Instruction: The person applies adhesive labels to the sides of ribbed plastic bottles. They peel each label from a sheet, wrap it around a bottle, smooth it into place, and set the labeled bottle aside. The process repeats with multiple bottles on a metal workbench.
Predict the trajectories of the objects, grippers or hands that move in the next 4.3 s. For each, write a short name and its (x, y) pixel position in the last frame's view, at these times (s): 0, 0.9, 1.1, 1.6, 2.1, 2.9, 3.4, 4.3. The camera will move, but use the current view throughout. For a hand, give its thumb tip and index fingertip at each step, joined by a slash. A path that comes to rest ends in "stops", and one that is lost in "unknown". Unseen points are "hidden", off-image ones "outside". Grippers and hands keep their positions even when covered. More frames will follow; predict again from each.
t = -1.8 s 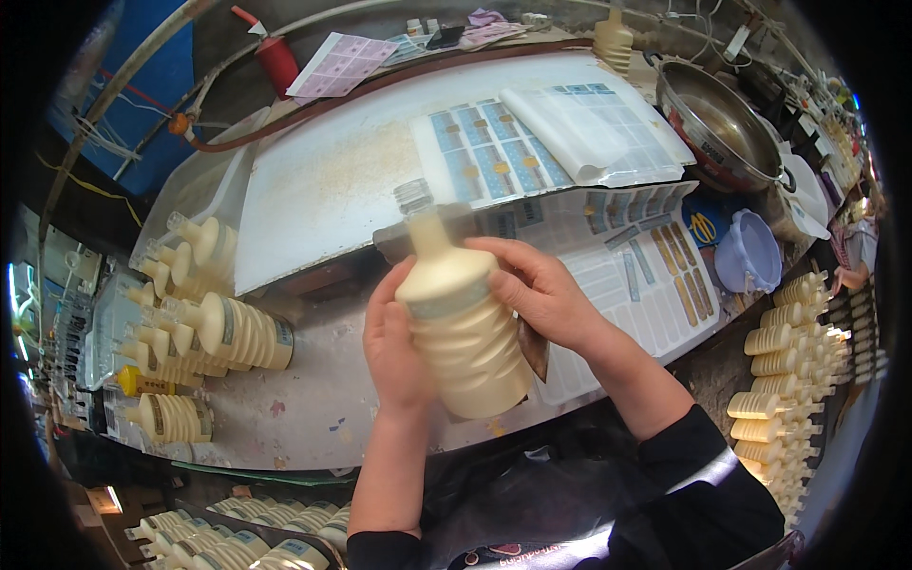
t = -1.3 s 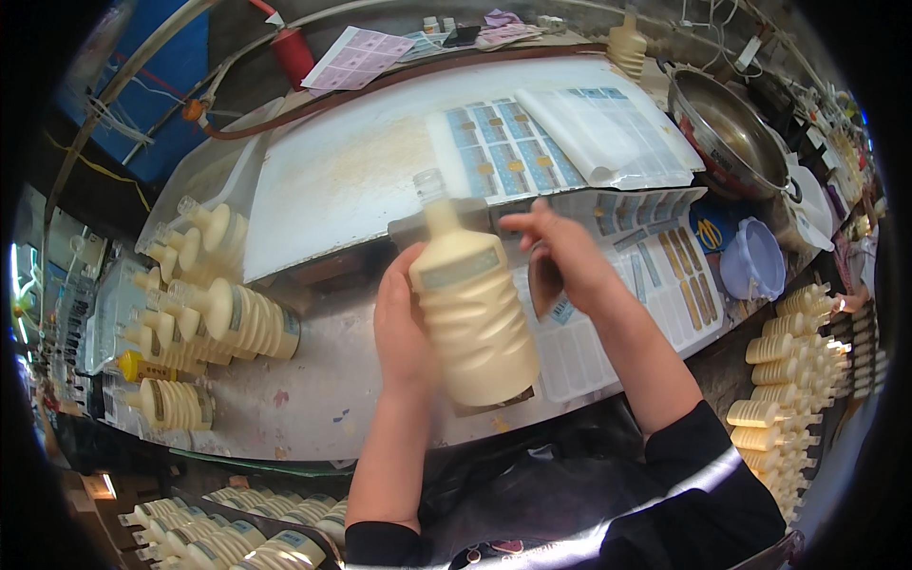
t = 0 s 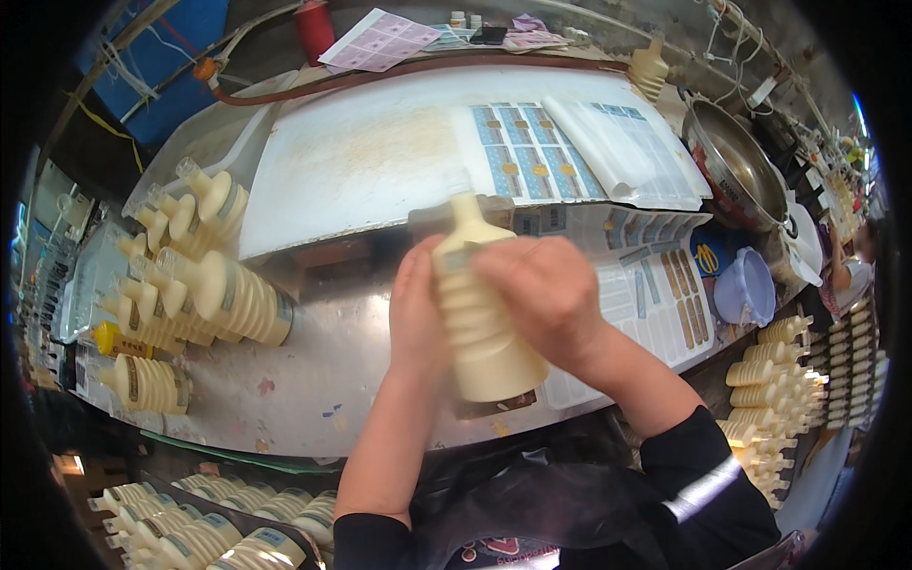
cream ribbed bottle: (484, 316) (493, 307) (496, 311) (492, 327) (486, 316) (485, 296) (512, 368) (473, 296)
brown scraper card: (472, 254) (498, 200) (472, 195) (449, 200) (467, 204) (517, 204) (496, 209) (585, 265)
left hand: (421, 251)/(443, 237) (404, 253)/(453, 233) (405, 252)/(453, 231) (407, 252)/(452, 234) (440, 247)/(444, 241) (499, 328)/(438, 265) (503, 313)/(445, 267) (482, 369)/(419, 315)
right hand: (504, 277)/(485, 258) (510, 209)/(509, 168) (492, 209)/(489, 167) (469, 217)/(467, 179) (491, 213)/(489, 176) (524, 211)/(527, 180) (436, 209)/(435, 194) (585, 253)/(576, 245)

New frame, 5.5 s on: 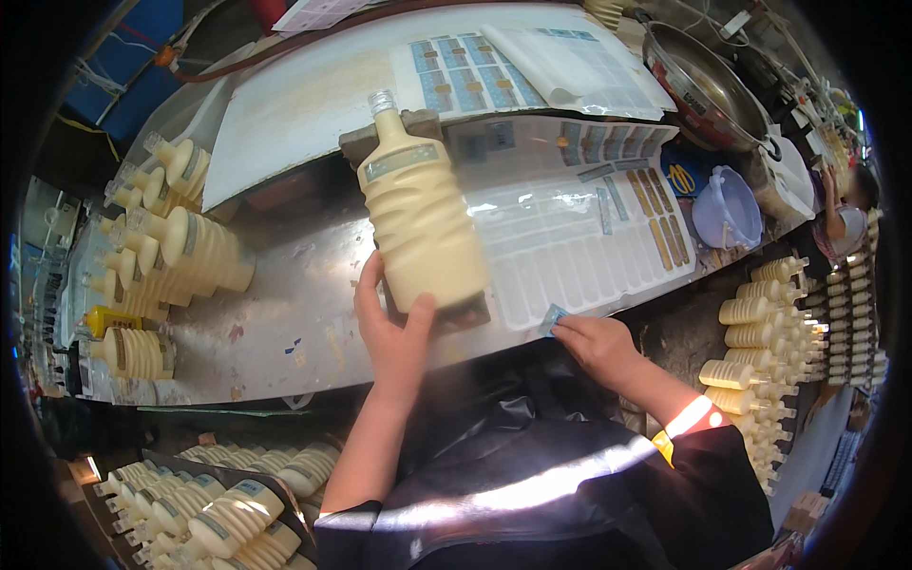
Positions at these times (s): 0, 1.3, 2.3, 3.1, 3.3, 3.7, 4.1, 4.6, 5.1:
brown scraper card: hidden (504, 333) (511, 329) (508, 330) (507, 330) (506, 328) (442, 265) (488, 251) (493, 251)
blue barcode label: (553, 319) (443, 283) stops
left hand: (427, 298)/(377, 255) (428, 287)/(381, 245) (421, 289)/(380, 246) (423, 286)/(381, 246) (423, 285)/(380, 246) (443, 294)/(379, 246) (443, 296)/(377, 246) (406, 283)/(371, 252) (412, 270)/(375, 245)
right hand: (567, 341)/(557, 324) (456, 281)/(476, 231) (464, 274)/(465, 234) (460, 280)/(466, 237) (459, 278)/(467, 235) (464, 270)/(471, 233) (458, 264)/(449, 234) (484, 278)/(483, 241) (499, 241)/(494, 221)

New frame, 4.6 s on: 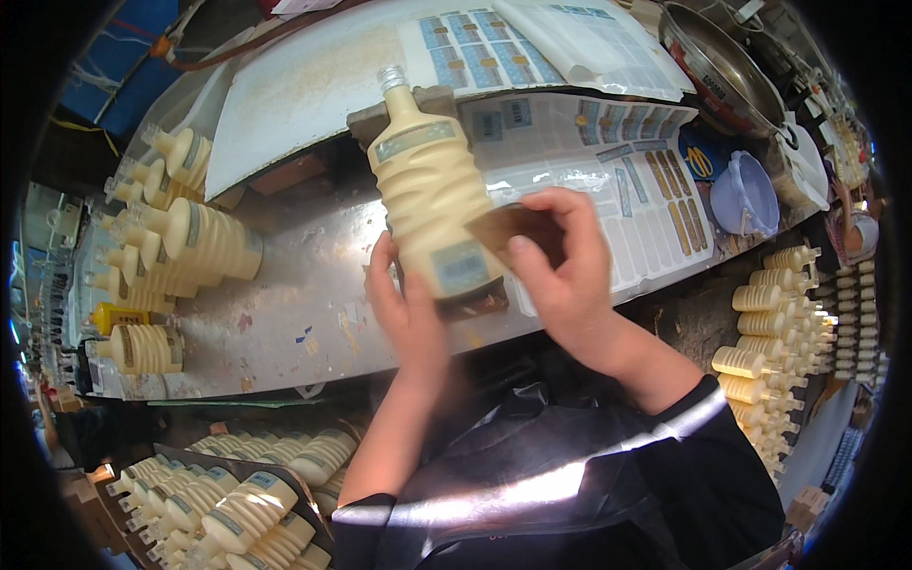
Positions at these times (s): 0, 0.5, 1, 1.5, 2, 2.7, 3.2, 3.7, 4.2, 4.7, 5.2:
brown scraper card: (510, 235) (513, 234) (511, 312) (516, 315) (521, 319) (537, 257) (436, 259) (489, 246) (484, 258) (518, 220) (507, 219)
left hand: (421, 268)/(384, 236) (428, 254)/(388, 229) (453, 257)/(392, 228) (439, 262)/(390, 229) (437, 269)/(393, 230) (438, 281)/(394, 241) (446, 286)/(394, 244) (433, 266)/(384, 229) (417, 249)/(383, 215) (422, 248)/(388, 216) (395, 243)/(384, 215)
right hand: (505, 263)/(505, 224) (519, 223)/(513, 202) (471, 253)/(478, 219) (480, 259)/(490, 205) (476, 274)/(489, 202) (517, 235)/(507, 206) (463, 280)/(436, 242) (490, 242)/(496, 217) (490, 251)/(499, 225) (515, 231)/(516, 208) (467, 325)/(444, 302)

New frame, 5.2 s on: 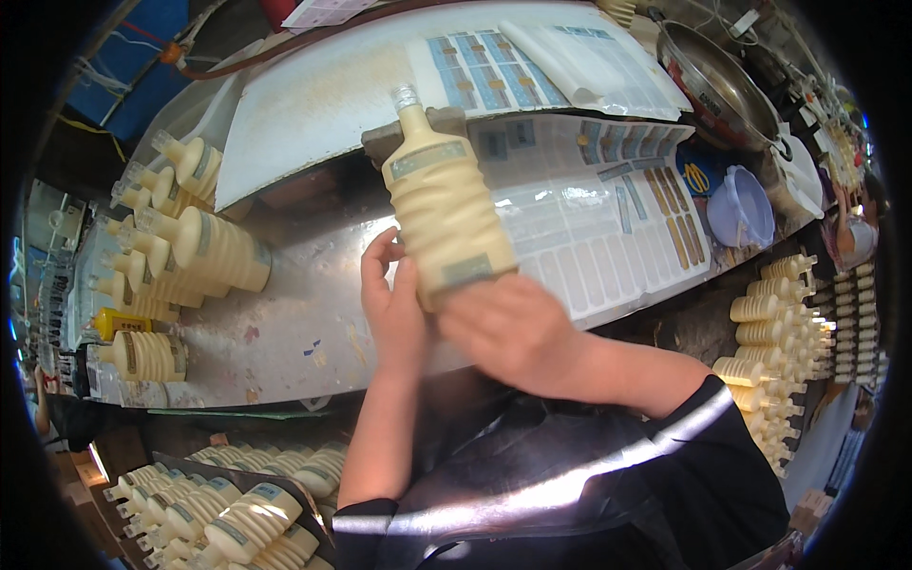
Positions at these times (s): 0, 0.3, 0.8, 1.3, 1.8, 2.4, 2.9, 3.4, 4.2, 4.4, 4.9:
brown scraper card: (514, 237) (508, 236) (499, 236) (528, 233) (515, 292) (587, 180) (634, 88) (759, 85) (604, 231) (593, 235) (611, 233)
blue barcode label: (467, 272) (469, 279) (472, 282) (470, 280) (487, 258) hidden hidden hidden hidden hidden hidden
translucent white cover sheet: (591, 66) (591, 66) (591, 66) (591, 66) (591, 66) (596, 63) (597, 43) (692, 22) hidden hidden hidden
left hand: (405, 259)/(393, 232) (373, 209)/(371, 188) (371, 192)/(366, 163) (456, 301)/(426, 262) (444, 294)/(399, 256) (463, 306)/(432, 260) (476, 306)/(432, 267) (464, 304)/(424, 261) (460, 303)/(421, 260) (470, 303)/(436, 258) (468, 299)/(434, 253)
right hand: (476, 338)/(455, 316) (466, 342)/(444, 319) (509, 240)/(508, 213) (533, 227)/(532, 204) (524, 284)/(513, 278) (575, 126)/(586, 104) (644, 54)/(638, 53) (770, 53)/(761, 39) (607, 188)/(595, 177) (591, 195)/(582, 184) (612, 189)/(605, 179)

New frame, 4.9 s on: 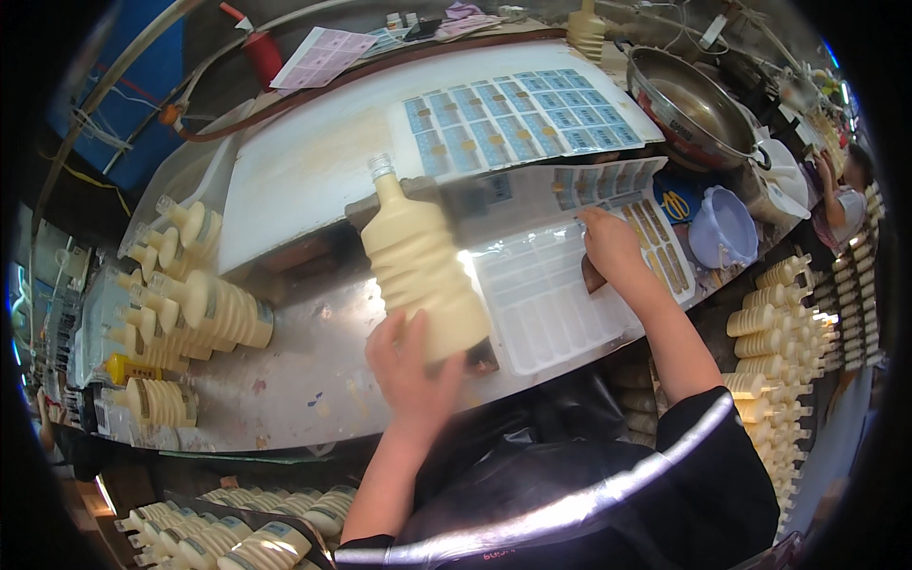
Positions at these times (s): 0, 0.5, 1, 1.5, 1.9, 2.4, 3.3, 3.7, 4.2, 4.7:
brown scraper card: (593, 274) (576, 325) (604, 341) (649, 364) hidden hidden (555, 380) (496, 286) (469, 283) (466, 285)
gold strip label: (659, 275) (659, 275) (659, 275) (658, 279) (653, 286) (657, 290) (519, 333) (412, 233) (404, 227) (405, 226)
left hand: (453, 352)/(418, 314) (442, 355)/(407, 317) (500, 378)/(500, 358) (530, 378)/(546, 364) (556, 375)/(571, 364) (569, 360)/(580, 350) (488, 309)/(485, 298) (386, 249)/(385, 252) (370, 244)/(369, 255) (370, 245)/(368, 253)
right hand: (590, 230)/(583, 221) (579, 286)/(572, 263) (608, 317)/(605, 281) (662, 324)/(662, 300) (652, 340)/(651, 309) (651, 334)/(650, 314) (520, 315)/(509, 277) (445, 230)/(450, 241) (430, 221)/(436, 231) (428, 219)/(434, 231)

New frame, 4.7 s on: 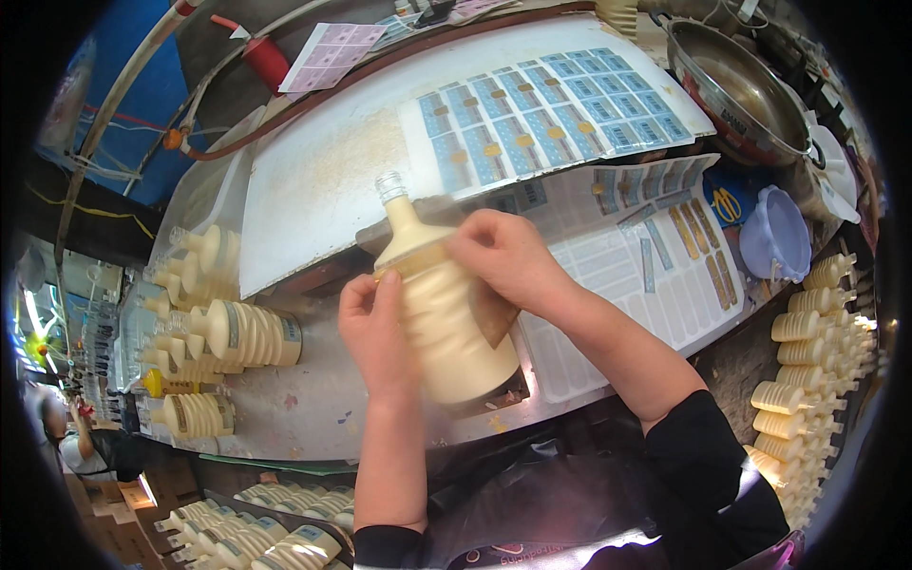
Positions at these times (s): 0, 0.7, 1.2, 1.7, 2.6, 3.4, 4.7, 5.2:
brown scraper card: (493, 313) (502, 307) (496, 309) (499, 306) (502, 297) (509, 293) (487, 296) (506, 286)
left hand: (386, 273)/(385, 280) (385, 260)/(384, 247) (400, 259)/(392, 248) (405, 258)/(394, 247) (406, 253)/(402, 243) (404, 253)/(400, 242) (378, 260)/(410, 248) (383, 261)/(411, 245)
right hand: (448, 242)/(457, 251) (452, 236)/(443, 231) (442, 242)/(438, 232) (443, 241)/(439, 232) (446, 232)/(442, 227) (455, 229)/(440, 225) (442, 234)/(446, 232) (453, 230)/(450, 228)

